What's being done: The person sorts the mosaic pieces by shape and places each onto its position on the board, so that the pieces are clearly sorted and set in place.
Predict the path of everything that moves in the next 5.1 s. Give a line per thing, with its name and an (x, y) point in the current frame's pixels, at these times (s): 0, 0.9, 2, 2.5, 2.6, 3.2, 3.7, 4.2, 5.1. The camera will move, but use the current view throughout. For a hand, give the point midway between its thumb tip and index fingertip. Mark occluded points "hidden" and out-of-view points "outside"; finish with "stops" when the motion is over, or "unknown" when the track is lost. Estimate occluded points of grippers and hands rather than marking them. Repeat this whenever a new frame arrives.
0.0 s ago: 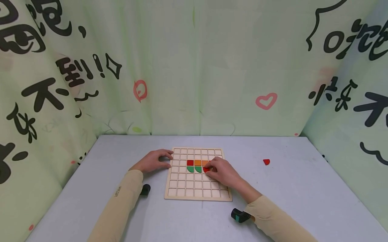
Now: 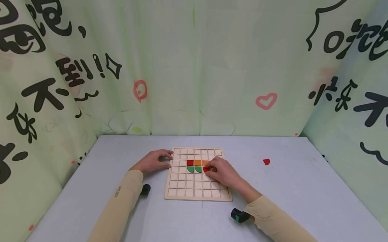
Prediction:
red quarter-circle mosaic piece: (267, 162) (267, 162) (267, 162) (267, 162) (267, 162) (267, 162) (267, 162) (267, 161) (257, 161)
right hand: (210, 170) (211, 169) (211, 169) (213, 167) (215, 166) (238, 157) (261, 154) (269, 159) (260, 160)

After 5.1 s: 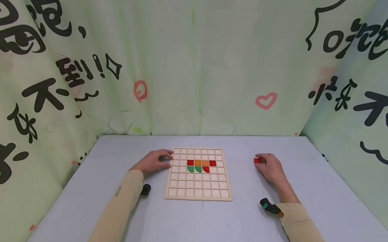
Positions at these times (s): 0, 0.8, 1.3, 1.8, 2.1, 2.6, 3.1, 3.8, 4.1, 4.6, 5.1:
red quarter-circle mosaic piece: (257, 161) (247, 163) (244, 165) (243, 166) (243, 166) (240, 165) (233, 164) (220, 170) (215, 170) stops
right hand: (260, 159) (253, 161) (250, 163) (247, 165) (246, 166) (244, 165) (238, 164) (225, 169) (220, 169) stops

